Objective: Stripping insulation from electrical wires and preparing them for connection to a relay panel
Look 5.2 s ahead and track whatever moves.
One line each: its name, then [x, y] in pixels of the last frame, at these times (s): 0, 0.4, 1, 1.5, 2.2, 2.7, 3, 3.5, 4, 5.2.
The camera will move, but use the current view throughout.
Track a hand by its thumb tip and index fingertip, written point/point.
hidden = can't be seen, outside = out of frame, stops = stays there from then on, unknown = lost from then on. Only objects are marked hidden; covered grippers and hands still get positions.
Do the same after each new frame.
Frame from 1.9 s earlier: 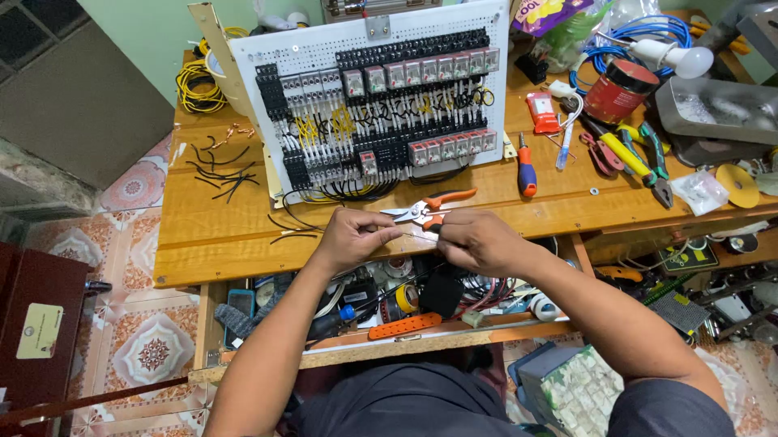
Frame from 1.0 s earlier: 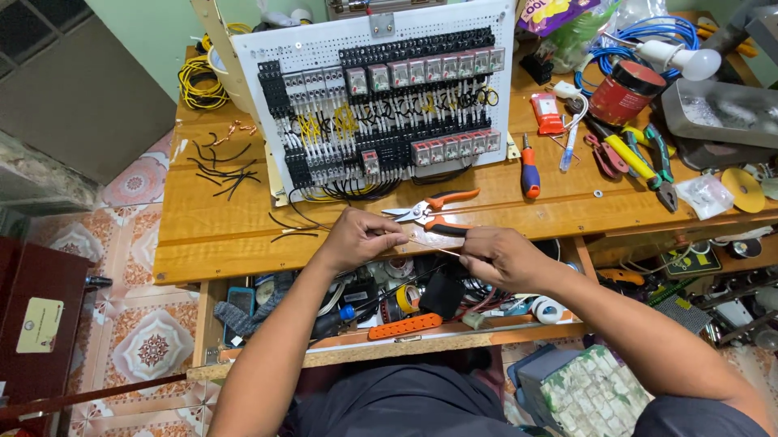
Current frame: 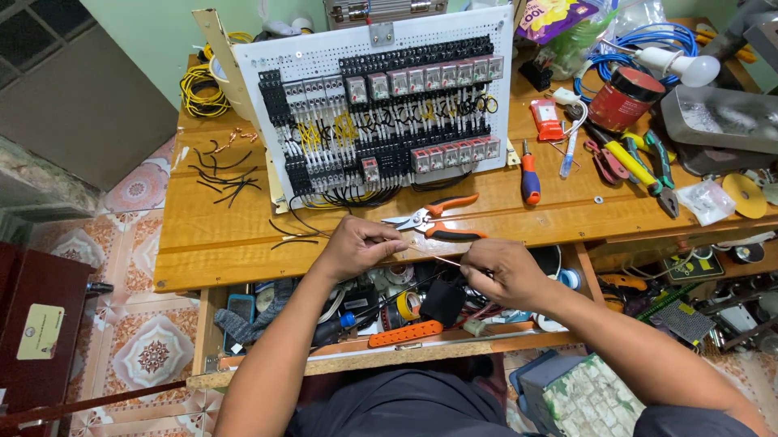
black wire with bare copper end: [411, 246] [411, 248] [411, 249] [412, 253] [412, 256] [398, 236] [399, 234] hidden hidden [396, 213]
left hand: [406, 247]/[407, 244] [406, 246]/[407, 243] [406, 248]/[406, 246] [406, 253]/[410, 249] [408, 255]/[411, 250] [393, 235]/[394, 231] [393, 235]/[393, 229] [385, 243]/[381, 224] [385, 238]/[374, 247] [398, 222]/[401, 210]
right hand: [461, 269]/[468, 276] [468, 267]/[479, 281] [479, 271]/[485, 285] [487, 274]/[487, 289] [503, 281]/[502, 291] [550, 264]/[541, 256] [489, 229]/[478, 226] [208, 208]/[209, 204] [204, 199]/[196, 182] [425, 195]/[423, 193]

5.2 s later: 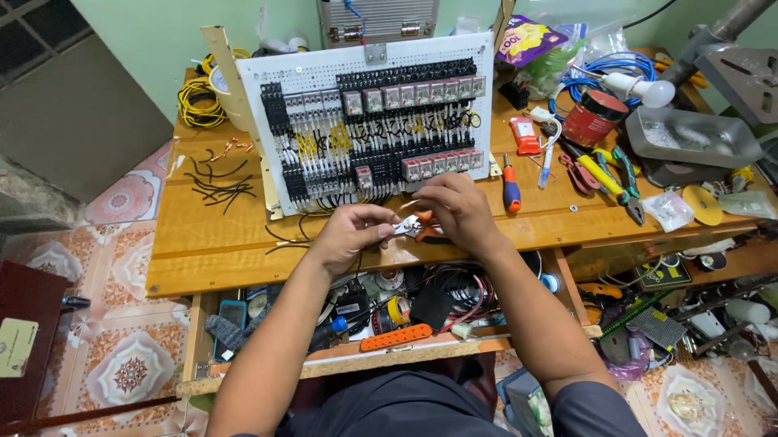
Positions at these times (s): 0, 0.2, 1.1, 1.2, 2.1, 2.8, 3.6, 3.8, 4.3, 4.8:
right hand: [419, 199]/[417, 197] [413, 206]/[409, 187] [397, 227]/[392, 225] [397, 228]/[396, 229] [406, 221]/[403, 216] [402, 221]/[401, 216] [399, 230]/[399, 221] [400, 227]/[401, 222] stops

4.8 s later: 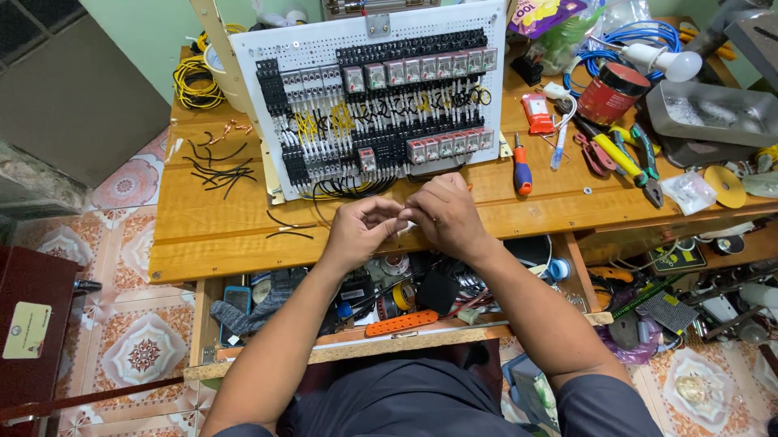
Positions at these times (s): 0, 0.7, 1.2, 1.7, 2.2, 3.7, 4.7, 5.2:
black wire with bare copper end: [404, 210] [394, 209] [377, 207] [381, 211] [391, 218] [398, 216] [395, 209] [393, 205]
left hand: [408, 221]/[405, 208] [395, 217]/[394, 206] [381, 197]/[377, 188] [388, 200]/[388, 195] [399, 231]/[397, 221] [397, 227]/[404, 222] [390, 204]/[394, 199] [384, 201]/[389, 201]
right hand: [401, 208]/[408, 207] [410, 196]/[408, 193] [394, 209]/[389, 203] [394, 214]/[389, 206] [403, 223]/[396, 218] [402, 209]/[406, 208] stops

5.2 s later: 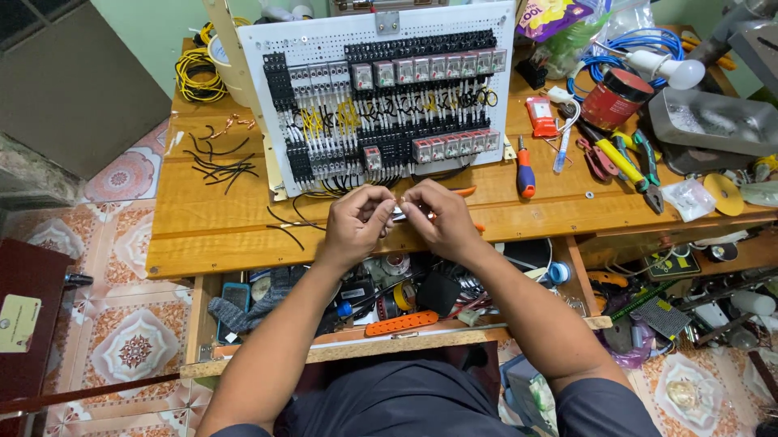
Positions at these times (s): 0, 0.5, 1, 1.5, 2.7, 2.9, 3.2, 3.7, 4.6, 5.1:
black wire with bare copper end: [397, 204] [393, 211] [404, 215] [396, 209] [397, 205] [397, 207] [402, 209] [398, 209] [406, 209] [382, 187]
left hand: [388, 200]/[393, 200] [389, 217]/[391, 212] [402, 211]/[405, 211] [397, 208]/[403, 205] [392, 211]/[395, 209] [396, 209]/[397, 204] [403, 214]/[405, 208] [395, 207]/[396, 208] [404, 209]/[401, 207] [378, 193]/[379, 183]
right hand: [403, 203]/[405, 204] [397, 210]/[398, 206] [405, 209]/[405, 216] [402, 208]/[399, 203] [405, 208]/[401, 203] [400, 204]/[400, 202] [410, 208]/[409, 211] [401, 205]/[399, 202] [413, 207]/[413, 203] [437, 248]/[434, 195]

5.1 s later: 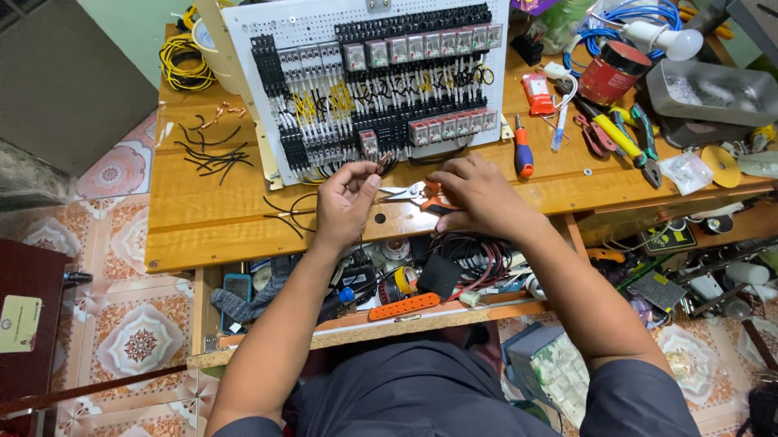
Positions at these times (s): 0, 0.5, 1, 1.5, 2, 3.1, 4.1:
orange-handled cutting shears: [428, 194] [450, 186] [441, 167] [431, 179] [436, 189] [424, 196] [429, 209]
black wire with bare copper end: [379, 170] [375, 168] [390, 175] [396, 185] [376, 175] [384, 178] [381, 201]
left hand: [375, 176]/[376, 167] [373, 174]/[370, 164] [390, 187]/[385, 175] [394, 194]/[394, 184] [374, 180]/[370, 171] [384, 188]/[380, 180] [386, 210]/[391, 165]
right hand: [437, 231]/[432, 177] [442, 210]/[437, 165] [403, 185]/[410, 163] [408, 179]/[410, 169] [433, 203]/[419, 169] [427, 210]/[410, 179] [426, 222]/[424, 214]

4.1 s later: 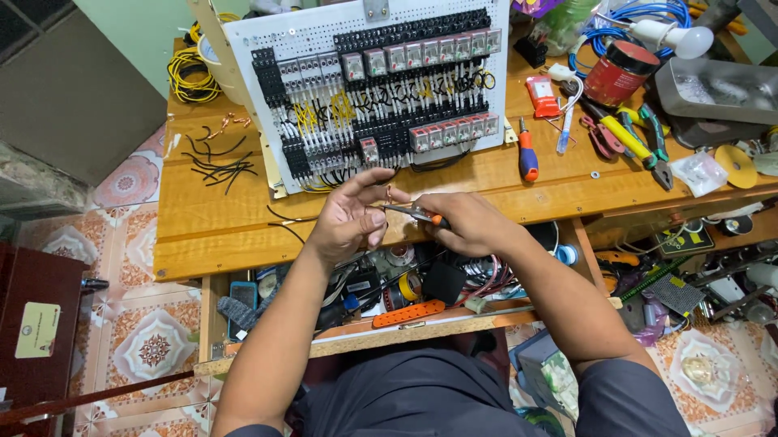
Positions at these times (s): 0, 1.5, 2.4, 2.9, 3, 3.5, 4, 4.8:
orange-handled cutting shears: [430, 217] [422, 199] stops
black wire with bare copper end: [383, 209] [338, 210] [333, 210] [337, 209] [339, 213] [338, 205] [410, 206] [409, 208]
small copper wire offcut: [389, 193] [419, 182] [398, 165] hidden hidden hidden hidden hidden
left hand: [388, 218]/[392, 173] [414, 232]/[415, 172] [415, 218]/[401, 154] [410, 220]/[413, 220] [408, 219]/[405, 220] [420, 212]/[420, 180] [420, 209]/[417, 160] [397, 214]/[410, 211]
right hand: [429, 229]/[427, 220] [415, 193]/[419, 178] [406, 168]/[411, 163] [215, 113]/[219, 122] [222, 107]/[223, 118] [307, 168]/[312, 162] [427, 208]/[423, 205] [432, 199]/[429, 199]

